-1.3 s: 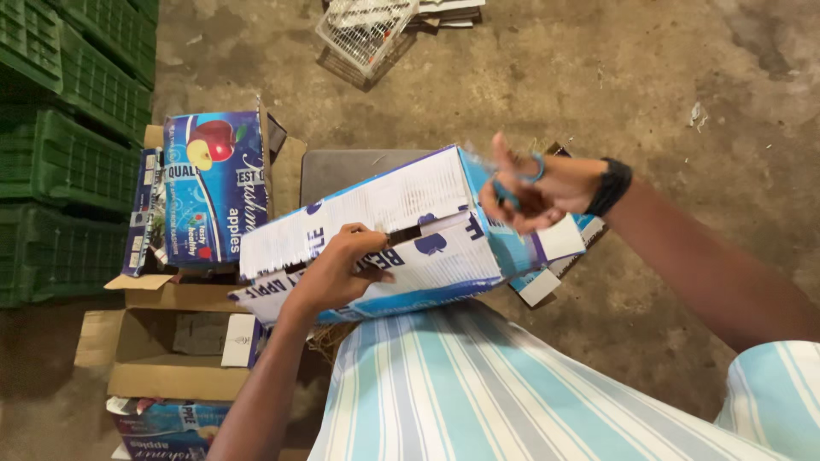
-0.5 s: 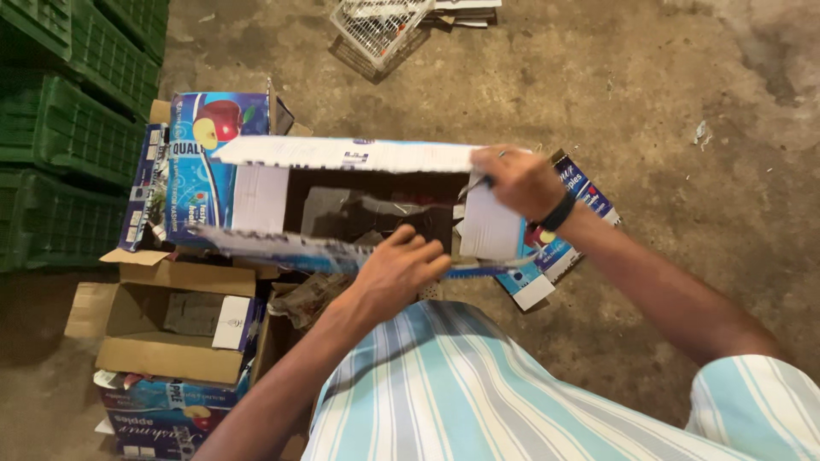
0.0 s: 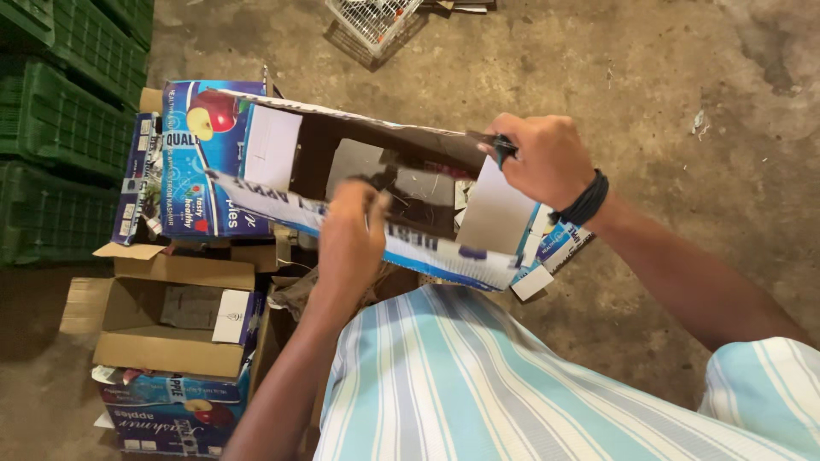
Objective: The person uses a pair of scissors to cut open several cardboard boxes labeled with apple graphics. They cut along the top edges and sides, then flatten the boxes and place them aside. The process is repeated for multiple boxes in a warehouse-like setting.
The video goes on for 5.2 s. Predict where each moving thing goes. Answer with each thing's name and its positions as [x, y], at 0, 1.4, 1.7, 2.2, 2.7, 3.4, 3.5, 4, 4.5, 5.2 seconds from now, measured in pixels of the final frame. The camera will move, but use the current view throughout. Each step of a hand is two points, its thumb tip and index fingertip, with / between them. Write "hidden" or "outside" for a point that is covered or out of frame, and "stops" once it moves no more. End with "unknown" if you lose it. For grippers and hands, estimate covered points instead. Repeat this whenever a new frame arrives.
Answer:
blue-handled scissors: [495, 143] [438, 225] [462, 220] [484, 238] [409, 303] [439, 210] [476, 203] [512, 274] [696, 226] [628, 301]
blue and white apple box: [378, 192] [371, 233] [367, 239] [348, 277] [400, 254] [413, 314] [402, 324] [408, 322] [513, 231] [665, 254]
left hand: [381, 202]/[372, 200] [243, 215]/[235, 215] [227, 229]/[225, 221] [165, 234]/[168, 227] [235, 219]/[223, 205] [409, 293]/[411, 293] [407, 295]/[409, 297] [405, 288]/[404, 292] [274, 133]/[270, 117] [322, 283]/[319, 271]
right hand: [490, 144]/[493, 141] [450, 224]/[422, 216] [448, 237]/[458, 224] [475, 285]/[479, 274] [421, 335]/[431, 334] [423, 229]/[411, 228] [463, 221]/[444, 208] [498, 301]/[474, 281] [623, 226]/[637, 217] [730, 325]/[716, 317]

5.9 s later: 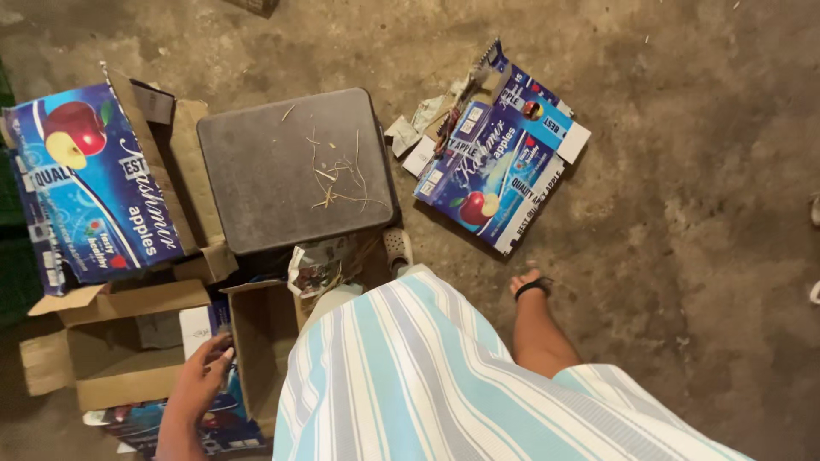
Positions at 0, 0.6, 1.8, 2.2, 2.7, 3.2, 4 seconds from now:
blue-handled scissors: [543, 280] [409, 176] [346, 250] [350, 234] [383, 205] [378, 171] [368, 93]
blue and white apple box: [92, 183] [92, 183] [106, 192] [67, 194] [40, 160] [141, 98] [299, 134]
left hand: [230, 353]/[227, 336] [232, 357]/[223, 349] [202, 240]/[192, 229] [144, 239]/[143, 242] outside outside/[16, 293] [280, 254]/[305, 242]
right hand: [508, 258]/[524, 258] [381, 197]/[400, 172] [327, 249]/[330, 244] [335, 231]/[331, 230] [376, 185]/[369, 200] [304, 104]/[295, 112] [336, 111]/[362, 89]

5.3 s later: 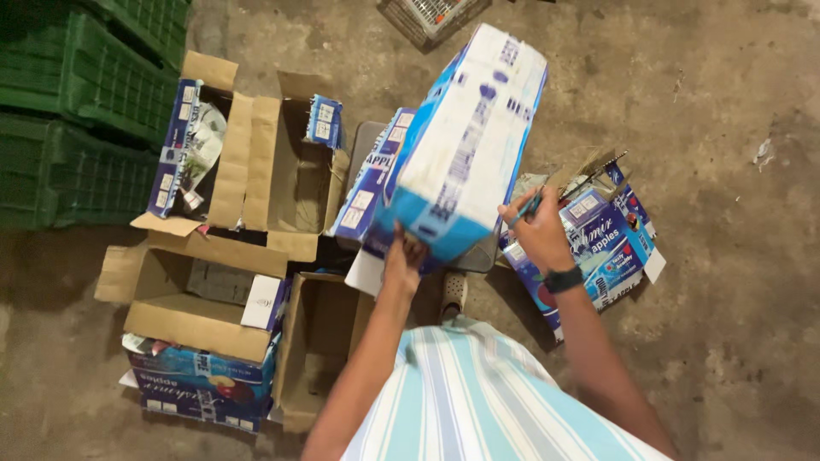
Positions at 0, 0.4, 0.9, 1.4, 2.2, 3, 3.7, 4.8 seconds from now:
blue-handled scissors: [528, 207] [516, 246] [561, 209] [578, 240] [589, 238] [553, 182] [562, 165] [585, 208]
blue and white apple box: [455, 154] [463, 168] [471, 175] [462, 172] [461, 174] [464, 178] [465, 183] [464, 185]
left hand: [394, 227]/[413, 235] [428, 197]/[436, 216] [428, 198]/[426, 218] [417, 198]/[423, 215] [418, 197]/[422, 215] [429, 196]/[434, 216] [434, 190]/[441, 213] [437, 191]/[444, 210]
right hand: [501, 210]/[525, 200] [490, 249]/[503, 260] [544, 240]/[572, 202] [556, 259]/[553, 215] [567, 267]/[562, 205] [576, 185]/[581, 160] [581, 167]/[586, 139] [553, 228]/[572, 197]

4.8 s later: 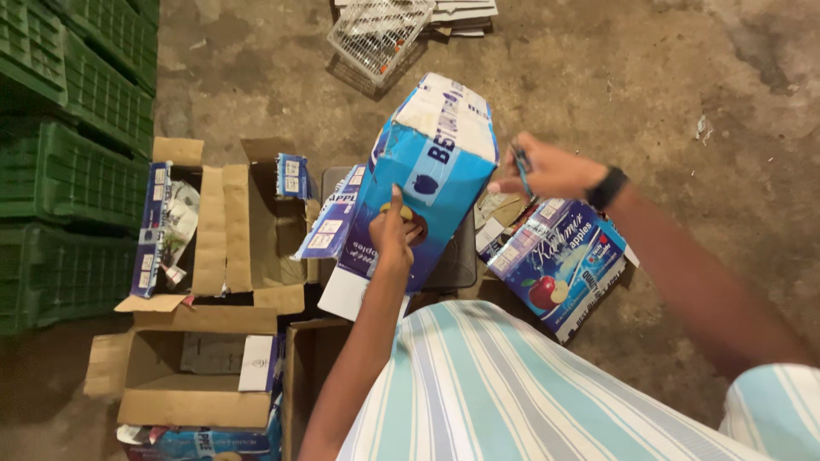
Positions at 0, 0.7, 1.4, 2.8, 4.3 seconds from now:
blue-handled scissors: [521, 166] [445, 176] [425, 176] [404, 173] [452, 196]
blue and white apple box: [420, 177] [416, 163] stops
left hand: [396, 186]/[408, 204] [443, 204]/[416, 184] [428, 185]/[420, 187] [415, 163]/[411, 184] [389, 147]/[371, 144]
right hand: [497, 189]/[510, 162] [431, 200]/[447, 141] [431, 200]/[426, 152] [418, 198]/[420, 149] [476, 186]/[437, 210]

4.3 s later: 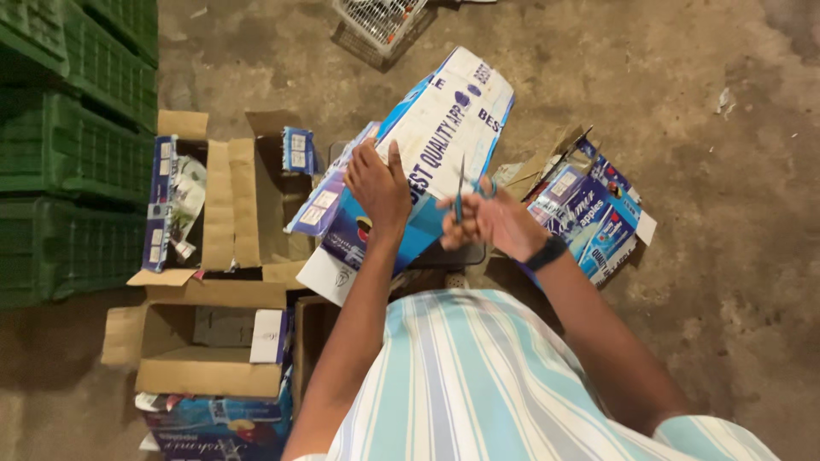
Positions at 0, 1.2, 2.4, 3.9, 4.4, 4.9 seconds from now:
blue-handled scissors: [461, 195] [460, 204] [468, 194] [462, 195] [468, 180] [458, 161]
left hand: [395, 144]/[376, 140] [405, 133]/[386, 128] [395, 134]/[383, 129] [400, 139]/[384, 128] [385, 128]/[395, 114] [383, 122]/[385, 111]
right hand: [486, 185]/[445, 209] [454, 201]/[464, 229] [468, 218]/[479, 190] [451, 213]/[476, 192] [454, 202]/[486, 179] [451, 185]/[477, 158]

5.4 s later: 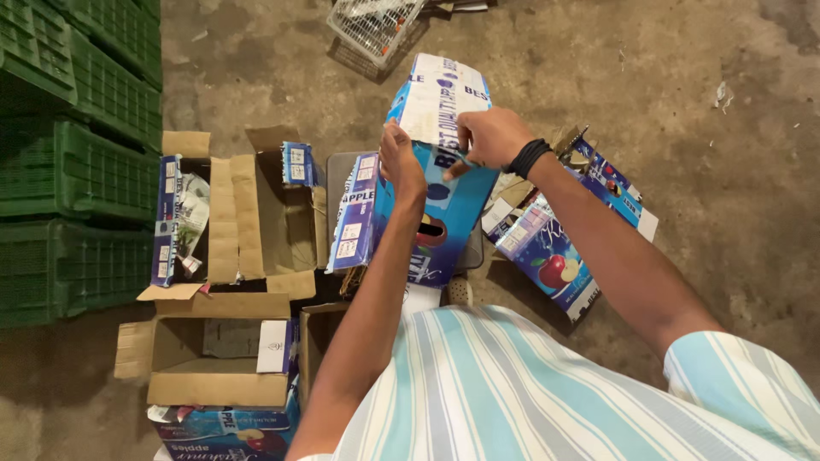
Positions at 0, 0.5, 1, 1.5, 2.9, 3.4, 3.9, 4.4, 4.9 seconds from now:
blue-handled scissors: [457, 156] [465, 164] [460, 176] [500, 180] [465, 193] [468, 199] [469, 195] stops
left hand: [394, 130]/[391, 120] [433, 150]/[426, 133] [420, 154]/[421, 149] [420, 154]/[420, 147] [429, 166]/[428, 163] [430, 167]/[429, 164] [432, 170]/[433, 167] [432, 175]/[432, 171] [431, 179]/[429, 176]
right hand: [460, 164]/[468, 144] [457, 187]/[474, 156] [458, 206]/[472, 174] [488, 170]/[492, 192] [479, 165]/[452, 214] [475, 170]/[460, 216] [471, 164]/[460, 212] [485, 153]/[457, 202] [463, 161]/[466, 212]

